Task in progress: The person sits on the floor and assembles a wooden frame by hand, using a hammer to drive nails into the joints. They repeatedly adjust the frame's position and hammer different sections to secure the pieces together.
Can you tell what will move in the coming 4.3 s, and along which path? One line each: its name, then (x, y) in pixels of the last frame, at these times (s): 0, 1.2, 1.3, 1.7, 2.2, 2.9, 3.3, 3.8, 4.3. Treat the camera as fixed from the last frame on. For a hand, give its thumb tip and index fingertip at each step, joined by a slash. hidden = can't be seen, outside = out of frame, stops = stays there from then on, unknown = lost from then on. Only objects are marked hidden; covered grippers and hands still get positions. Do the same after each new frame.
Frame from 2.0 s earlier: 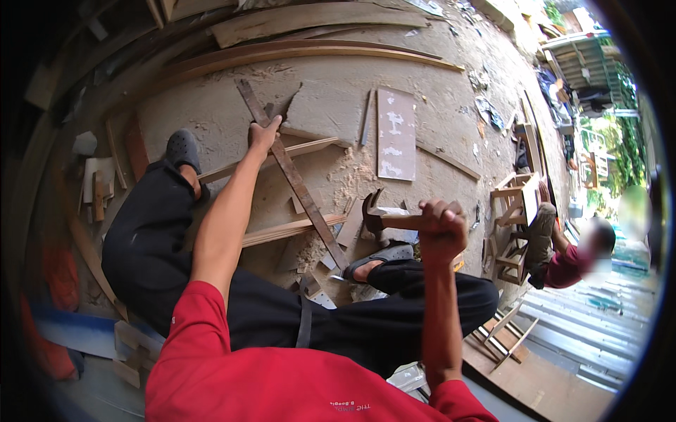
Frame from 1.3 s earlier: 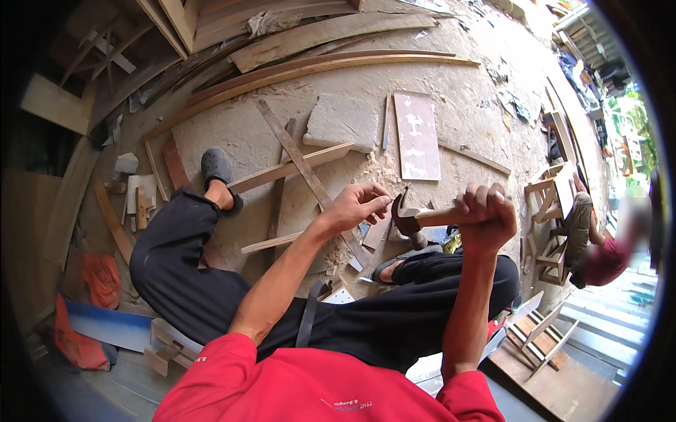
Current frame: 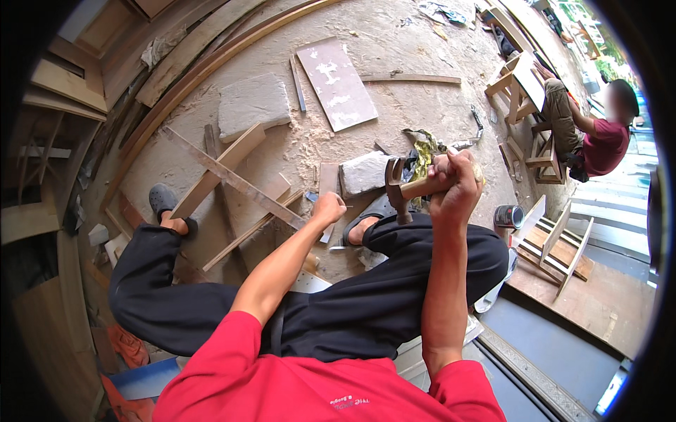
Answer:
claw hammer with wooden handle: (417, 188) (370, 207) (368, 201) (292, 155) (276, 149) (305, 169) stops
wooden frame of dark strips and plywood shelves: (245, 192) (264, 166) (265, 164) (262, 167) (264, 178) (250, 199) (252, 202) stops
left hand: (346, 209)/(343, 208) (224, 150)/(239, 145) (223, 150)/(239, 144) (222, 147)/(238, 147) (231, 161)/(241, 162) (220, 170)/(232, 173) stops
right hand: (451, 152)/(456, 169) (369, 169)/(391, 189) (349, 155)/(375, 174) (241, 114)/(253, 122) (270, 159)/(284, 154) (294, 198)/(298, 194) (252, 165)/(246, 154) (242, 170)/(238, 169) (241, 171)/(239, 167)

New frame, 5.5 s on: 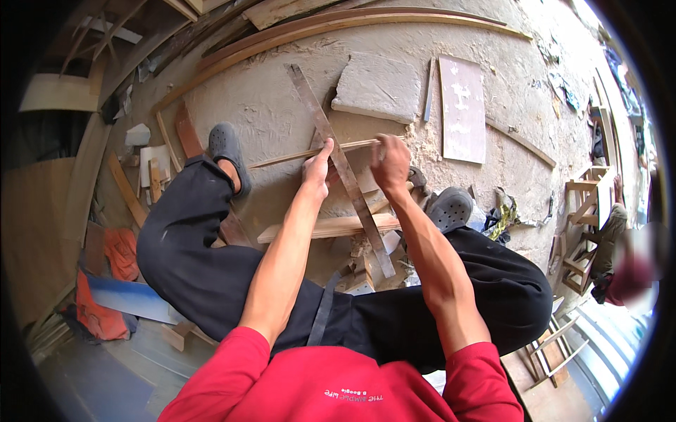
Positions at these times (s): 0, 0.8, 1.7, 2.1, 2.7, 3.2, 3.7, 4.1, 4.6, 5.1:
claw hammer with wooden handle: (412, 183) (415, 189) (383, 168) (373, 168) stops
wooden frame of dark strips and plywood shelves: (346, 185) (358, 176) (356, 172) (353, 171) stops
left hand: (332, 140)/(334, 150) (331, 144)/(330, 136) (343, 125)/(326, 129) (333, 120)/(325, 130) (323, 142)/(343, 152) (330, 144)/(341, 145) (334, 146)/(343, 146) (334, 146)/(343, 146) (323, 140)/(323, 150) (342, 106)/(319, 113)
right hand: (377, 144)/(381, 143) (410, 186)/(411, 188) (371, 173)/(377, 183) (356, 178)/(372, 178) (349, 188)/(369, 180) (348, 190)/(370, 182) (351, 189)/(371, 182) (350, 188)/(370, 182) (351, 189)/(372, 182) (355, 183)/(371, 182)

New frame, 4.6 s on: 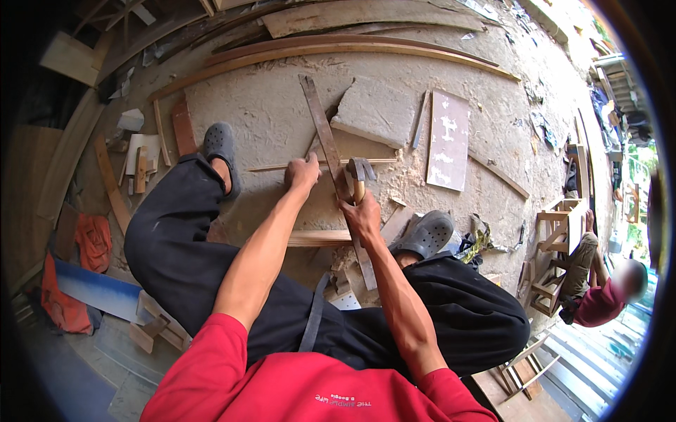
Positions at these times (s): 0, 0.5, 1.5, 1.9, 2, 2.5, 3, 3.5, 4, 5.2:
claw hammer with wooden handle: (359, 187) (363, 186) (361, 184) (373, 180) (381, 186) (366, 203) (359, 203) (358, 202) (357, 203) (366, 205)
left hand: (316, 154)/(314, 164) (340, 123)/(315, 127) (339, 123)/(324, 133) (330, 121)/(311, 131) (318, 121)/(306, 136) (313, 144)/(324, 163) (303, 144)/(320, 160) (334, 151)/(323, 148) (329, 161)/(322, 150) (329, 121)/(304, 119)
right hand: (339, 202)/(359, 198) (344, 198)/(359, 198) (345, 188)/(352, 188) (359, 189)/(368, 194) (366, 192)/(376, 198) (343, 215)/(362, 218) (341, 215)/(358, 217) (340, 214)/(357, 216) (339, 214)/(356, 216) (347, 216)/(361, 222)

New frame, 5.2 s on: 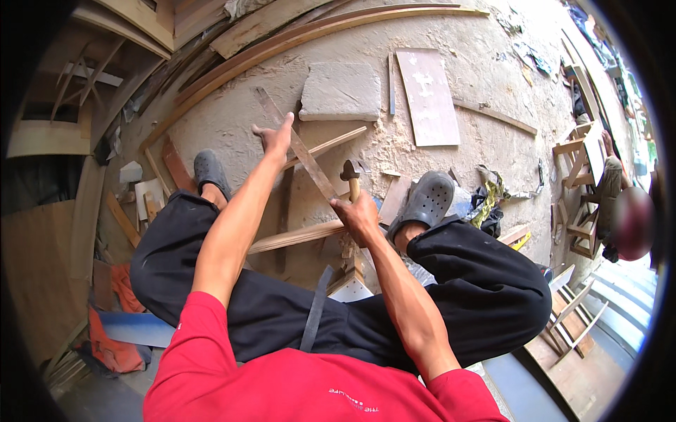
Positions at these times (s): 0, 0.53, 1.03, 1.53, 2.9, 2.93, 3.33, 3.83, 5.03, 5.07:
claw hammer with wooden handle: (354, 186) (416, 162) (443, 145) (441, 133) (427, 138) (429, 139) (394, 157) (370, 187) (382, 189) (383, 189)
wooden frame of dark strips and plywood shelves: (315, 181) (290, 180) (308, 165) (293, 176) (246, 165) (246, 163) (294, 135) (290, 148) (319, 141) (322, 140)
left hand: (293, 116)/(272, 123) (239, 116)/(250, 135) (195, 208)/(227, 202) (155, 203)/(193, 197) (224, 124)/(243, 142) (220, 116)/(241, 135) (246, 36)/(254, 61) (242, 63)/(255, 87) (288, 175)/(278, 174) (294, 168)/(283, 167)
right hand: (337, 202)/(354, 204) (399, 151)/(401, 170) (453, 128)/(432, 146) (449, 118)/(429, 137) (403, 127)/(405, 138) (404, 129)/(406, 139) (361, 168)/(376, 160) (350, 204)/(365, 185) (359, 196)/(375, 197) (359, 197)/(375, 197)

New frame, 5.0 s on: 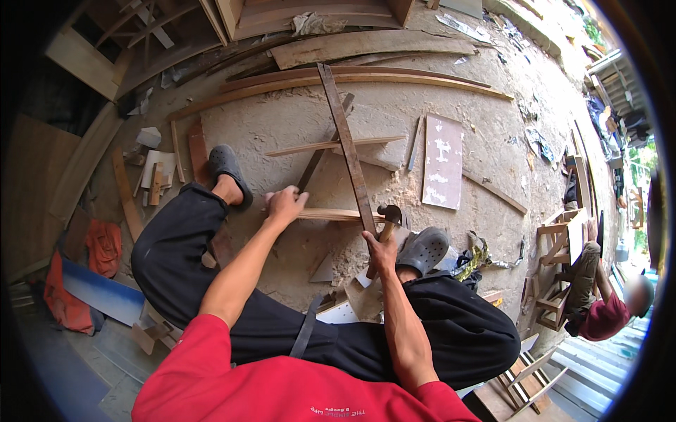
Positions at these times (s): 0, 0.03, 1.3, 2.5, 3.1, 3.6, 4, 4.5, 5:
claw hammer with wooden handle: (387, 231) (388, 231) (398, 241) (441, 207) (434, 205) (433, 206) (445, 218) (366, 251) (351, 271)
wooden frame of dark strips and plywood shelves: (346, 174) (348, 174) (339, 169) (336, 164) (329, 165) (330, 163) (340, 159) (333, 148) (326, 128)
left hand: (309, 195)/(297, 192) (316, 191)/(304, 187) (355, 206)/(347, 194) (357, 195)/(351, 191) (301, 160)/(316, 161) (305, 156)/(328, 160) (328, 154)/(342, 152) (319, 146)/(331, 143) (309, 115)/(322, 106)
right hand: (366, 232)/(378, 237) (365, 232)/(378, 237) (393, 224)/(385, 231) (421, 186)/(423, 192) (419, 185)/(427, 190) (423, 185)/(426, 190) (443, 197)/(436, 202) (366, 254)/(373, 261) (357, 269)/(361, 268)

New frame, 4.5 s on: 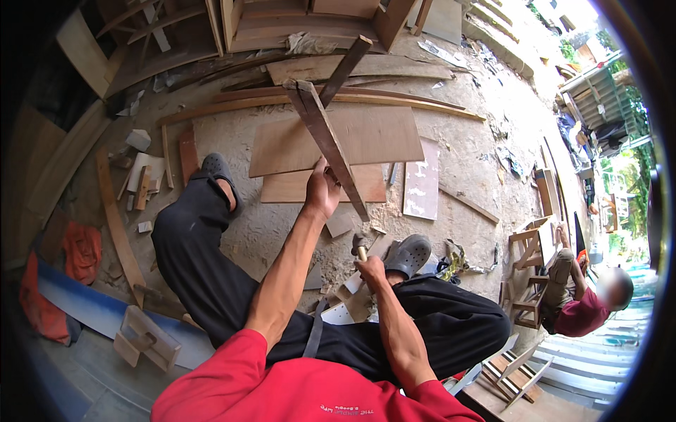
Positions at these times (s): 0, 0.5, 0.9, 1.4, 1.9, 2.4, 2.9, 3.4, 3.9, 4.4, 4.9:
claw hammer with wooden handle: (362, 253) (346, 275) (352, 289) stops
wooden frame of dark strips and plywood shelves: (336, 158) (332, 140) (337, 131) (347, 150) (345, 167) (355, 171) (339, 179) (331, 195) (367, 173) (360, 171) (380, 191)
left hand: (324, 156)/(334, 154) (319, 126)/(330, 120) (311, 99)/(340, 101) (320, 112)/(356, 124) (297, 173)/(306, 180) (302, 121)/(296, 119) (300, 138)/(291, 148) (298, 150)/(292, 167) (261, 129)/(255, 146) (280, 133)/(283, 148) (324, 149)/(318, 160)
right hand: (355, 262)/(361, 269) (345, 277)/(348, 277) (383, 238)/(382, 237) (361, 179)/(381, 161) (361, 176)/(372, 176) (385, 191)/(394, 189) (366, 187)/(378, 179) (364, 184)/(376, 181) (377, 175)/(386, 178) (349, 198)/(364, 196) (368, 215)/(377, 213)

